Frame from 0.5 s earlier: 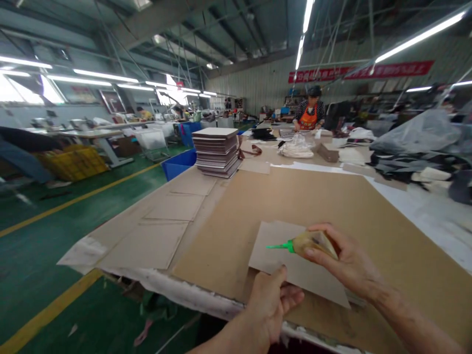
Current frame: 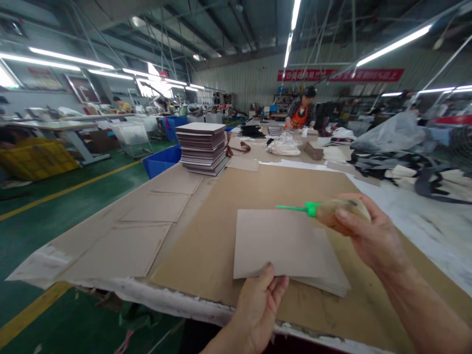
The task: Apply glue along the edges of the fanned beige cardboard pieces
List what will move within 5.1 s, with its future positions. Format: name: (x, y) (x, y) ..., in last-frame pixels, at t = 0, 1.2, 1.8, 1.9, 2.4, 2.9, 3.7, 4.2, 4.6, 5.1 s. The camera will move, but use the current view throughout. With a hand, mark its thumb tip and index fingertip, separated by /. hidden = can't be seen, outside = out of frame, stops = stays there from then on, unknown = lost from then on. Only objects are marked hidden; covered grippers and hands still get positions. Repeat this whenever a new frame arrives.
glue bottle with green nozzle: (338, 212) (295, 243) (282, 248) (279, 254) (289, 230) (289, 226) (291, 216) (307, 211) stops
beige cardboard sheet: (280, 243) (295, 265) (295, 264) (296, 265) (297, 264) (298, 262) (296, 260) (295, 257) stops
left hand: (273, 267)/(269, 264) (285, 273)/(282, 266) (288, 272)/(284, 263) (288, 271)/(285, 262) (284, 270)/(282, 267) stops
right hand: (336, 213)/(337, 202) (291, 246)/(291, 235) (276, 251)/(275, 242) (276, 256)/(273, 245) (282, 234)/(285, 228) (283, 226)/(287, 222) (285, 218)/(290, 215) (299, 215)/(306, 211) (303, 218)/(310, 213) (304, 220)/(311, 213)

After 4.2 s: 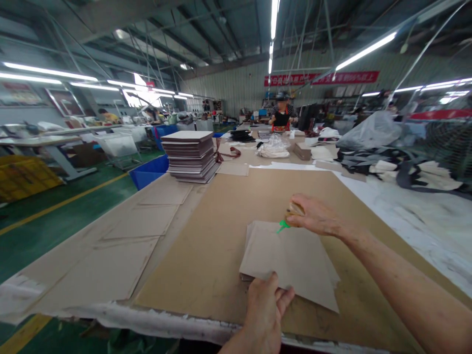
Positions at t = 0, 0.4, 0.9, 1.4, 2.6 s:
glue bottle with green nozzle: (295, 212) (297, 215) (297, 215) (341, 225) (365, 257)
right hand: (287, 218)/(294, 213) (292, 221)/(298, 215) (292, 222)/(299, 215) (334, 226)/(341, 222) (353, 259)/(353, 250)

